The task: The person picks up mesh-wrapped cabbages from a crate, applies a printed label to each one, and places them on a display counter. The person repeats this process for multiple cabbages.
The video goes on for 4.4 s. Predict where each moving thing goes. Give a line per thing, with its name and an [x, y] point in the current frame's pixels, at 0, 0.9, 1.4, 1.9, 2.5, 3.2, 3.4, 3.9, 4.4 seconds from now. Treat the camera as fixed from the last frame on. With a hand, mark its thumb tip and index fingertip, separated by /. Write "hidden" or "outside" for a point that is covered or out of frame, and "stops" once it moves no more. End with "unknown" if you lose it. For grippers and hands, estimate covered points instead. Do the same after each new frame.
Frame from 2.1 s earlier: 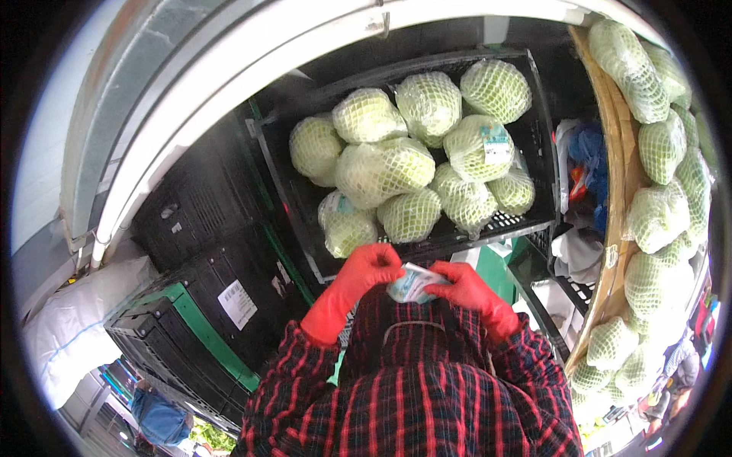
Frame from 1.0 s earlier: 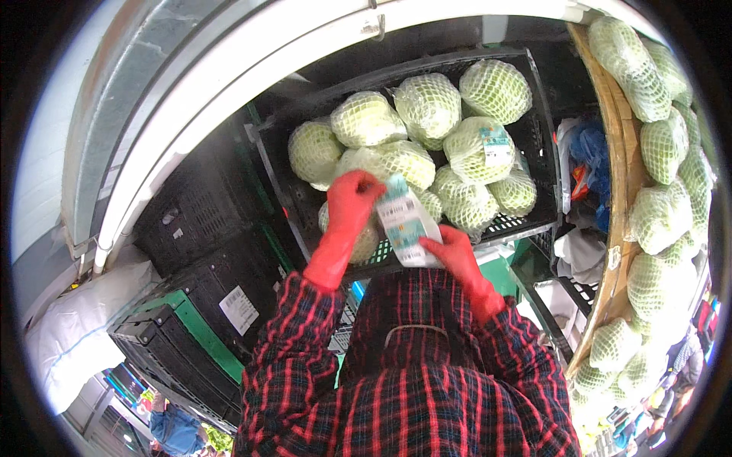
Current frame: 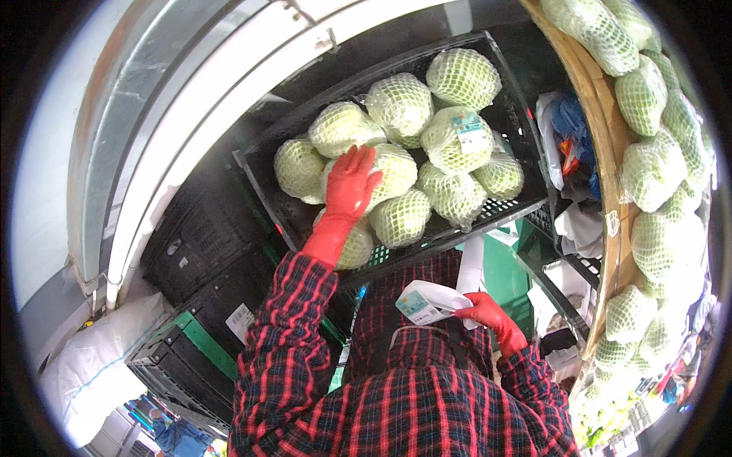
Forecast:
strip of printed labels: [430, 303] [486, 343] [499, 324] [491, 318] [483, 325] [509, 330] [568, 327] [586, 306] [564, 294]
left hand: [380, 175]/[373, 153] [418, 228]/[401, 199] [475, 209]/[469, 184] [382, 176]/[388, 142] [434, 189]/[457, 170] [445, 176]/[474, 162] [478, 208]/[495, 178] [597, 315]/[599, 292] [561, 301]/[563, 275]
right hand: [456, 316]/[454, 307] [499, 348]/[499, 339] [511, 336]/[510, 323] [503, 328]/[502, 317] [497, 336]/[495, 327] [521, 337]/[521, 323] [565, 344]/[567, 331] [577, 319]/[587, 303] [555, 304]/[557, 282]

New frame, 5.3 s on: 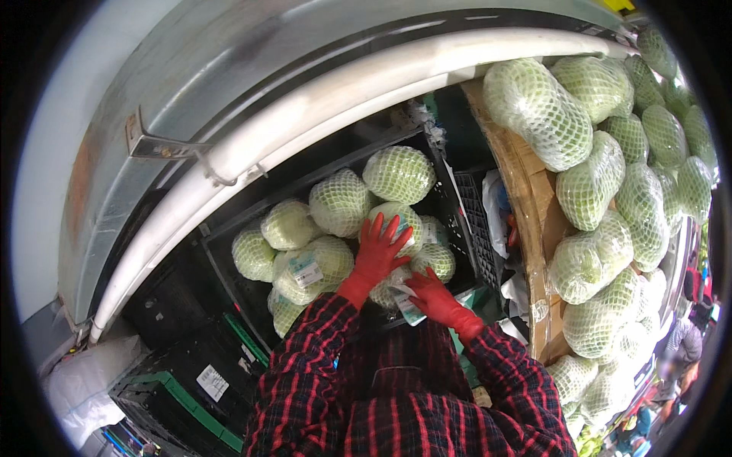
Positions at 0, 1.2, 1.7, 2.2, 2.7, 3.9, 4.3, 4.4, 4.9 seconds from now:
strip of printed labels: [408, 304] [547, 297] [575, 303] [523, 218] [535, 257] [527, 294] [531, 289] [529, 299] [542, 324]
teal and white label: hidden hidden [591, 272] [556, 110] hidden [560, 100] stops
left hand: [407, 259]/[411, 231] [545, 330]/[545, 270] [578, 272]/[577, 254] [519, 230]/[512, 229] [516, 293]/[517, 277] [510, 314]/[518, 297] [518, 313]/[523, 294] [512, 319]/[518, 299] [547, 318]/[557, 277]
right hand: [411, 299]/[404, 284] [542, 302]/[536, 285] [604, 285]/[621, 262] [554, 85]/[561, 85] [531, 111]/[544, 71] [608, 333]/[610, 322] [607, 323]/[592, 342] [591, 326]/[593, 327] [554, 345]/[566, 331]

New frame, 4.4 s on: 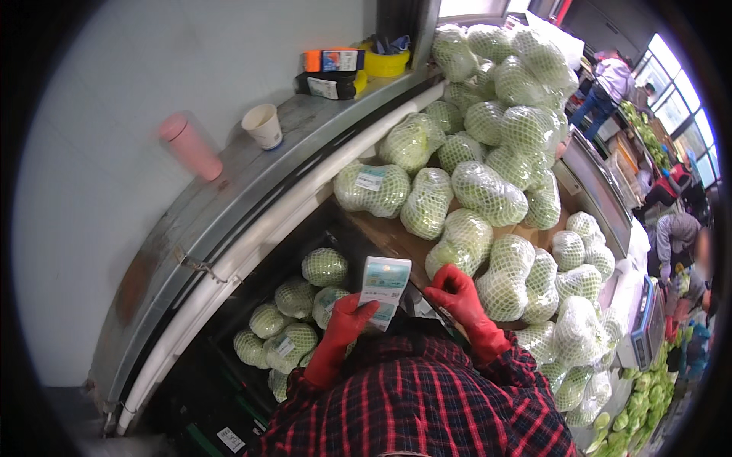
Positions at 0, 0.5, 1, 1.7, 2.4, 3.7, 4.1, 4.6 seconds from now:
strip of printed labels: [383, 290] [386, 296] [408, 290] [406, 301] [396, 291] [403, 283] [399, 287] [411, 286]
left hand: [376, 304]/[378, 294] [399, 294]/[386, 269] [406, 294]/[404, 283] [406, 301]/[398, 298] [398, 315]/[399, 301] [397, 293]/[398, 296] [397, 298]/[398, 301] [404, 311]/[399, 306]
right hand: [430, 283]/[435, 283] [400, 303]/[401, 291] [413, 291]/[408, 262] [412, 285]/[414, 277] [418, 224]/[427, 202] [408, 124]/[403, 122] [398, 124]/[393, 115] [419, 264]/[413, 248]

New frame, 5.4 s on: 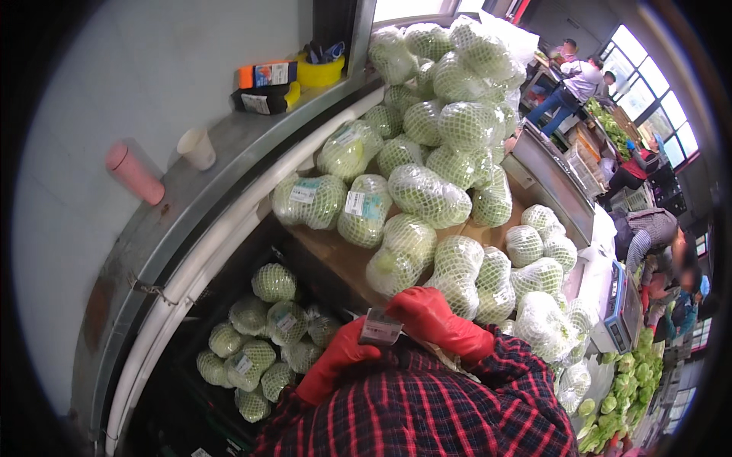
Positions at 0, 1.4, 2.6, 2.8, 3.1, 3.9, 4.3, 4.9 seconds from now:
strip of printed labels: [380, 329] [393, 339] [360, 325] [363, 324] [358, 330] [355, 314] [361, 310] [375, 301]
mesh-wrapped cabbage pack: [429, 194] [423, 190] [407, 147] [358, 157] [352, 167] stops
mesh-wrapped cabbage pack: [364, 210] [364, 210] [364, 210] [364, 210] [364, 210] [363, 209] [349, 216] [349, 216]
teal and white label: [381, 328] [399, 247] stops
left hand: [382, 335]/[380, 333] [391, 360]/[396, 349] [362, 344]/[361, 335] [361, 347]/[361, 338] [360, 346]/[360, 337] [358, 334]/[358, 326] [364, 318]/[348, 292] [377, 303]/[376, 295]
right hand: [396, 314]/[394, 310] [433, 217]/[440, 172] [425, 140]/[410, 136] [370, 155]/[364, 155] [378, 174]/[381, 176] [351, 233]/[358, 201] [369, 293]/[363, 278] [383, 279]/[373, 269]

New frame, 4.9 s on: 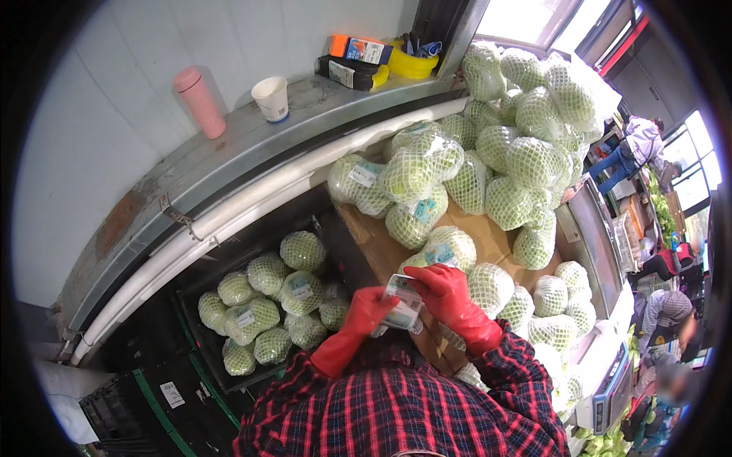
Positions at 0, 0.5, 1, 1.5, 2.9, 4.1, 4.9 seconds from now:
strip of printed labels: [401, 303] [410, 277] [408, 258] [402, 265] [379, 276] [374, 311] [409, 324]
teal and white label: hidden [419, 229] [423, 198] [416, 218] [429, 154] stops
left hand: [403, 305]/[404, 297] [410, 296]/[412, 291] [409, 299]/[402, 265] [399, 281]/[391, 269] [383, 287]/[384, 271] [373, 293]/[380, 287] [412, 311]/[416, 306]
right hand: [417, 285]/[412, 271] [424, 209]/[419, 201] [424, 182]/[419, 174] [426, 217]/[419, 203] [400, 286]/[409, 237] [495, 314]/[518, 307] [409, 348]/[430, 323]

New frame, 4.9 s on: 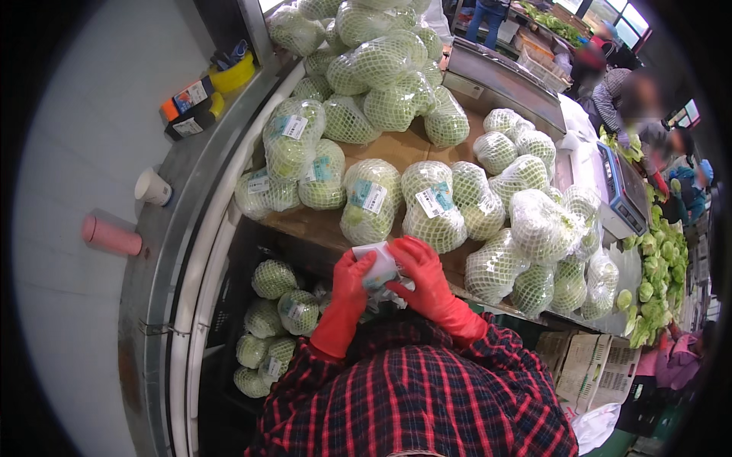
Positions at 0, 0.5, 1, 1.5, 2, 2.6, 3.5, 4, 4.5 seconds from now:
strip of printed labels: [375, 265] [388, 259] [399, 278] [391, 290] [436, 303] [475, 301] [470, 297] [483, 290] [451, 292]
teal and white label: hidden hidden hidden [473, 308] [525, 307] [574, 276] [584, 278] stops
left hand: [370, 252]/[373, 246] [392, 262]/[390, 255] [398, 280]/[402, 275] [368, 269]/[381, 268] [431, 286]/[438, 287] [476, 287]/[477, 288] [463, 280]/[461, 272] [468, 282]/[465, 271] [450, 281]/[450, 274]
right hand: [392, 283]/[387, 250] [396, 289]/[395, 276] [417, 300]/[414, 289] [492, 306]/[494, 300] [542, 310]/[545, 308] [583, 279]/[598, 274] [481, 316]/[498, 271] [510, 326]/[513, 323] [606, 289]/[619, 285]

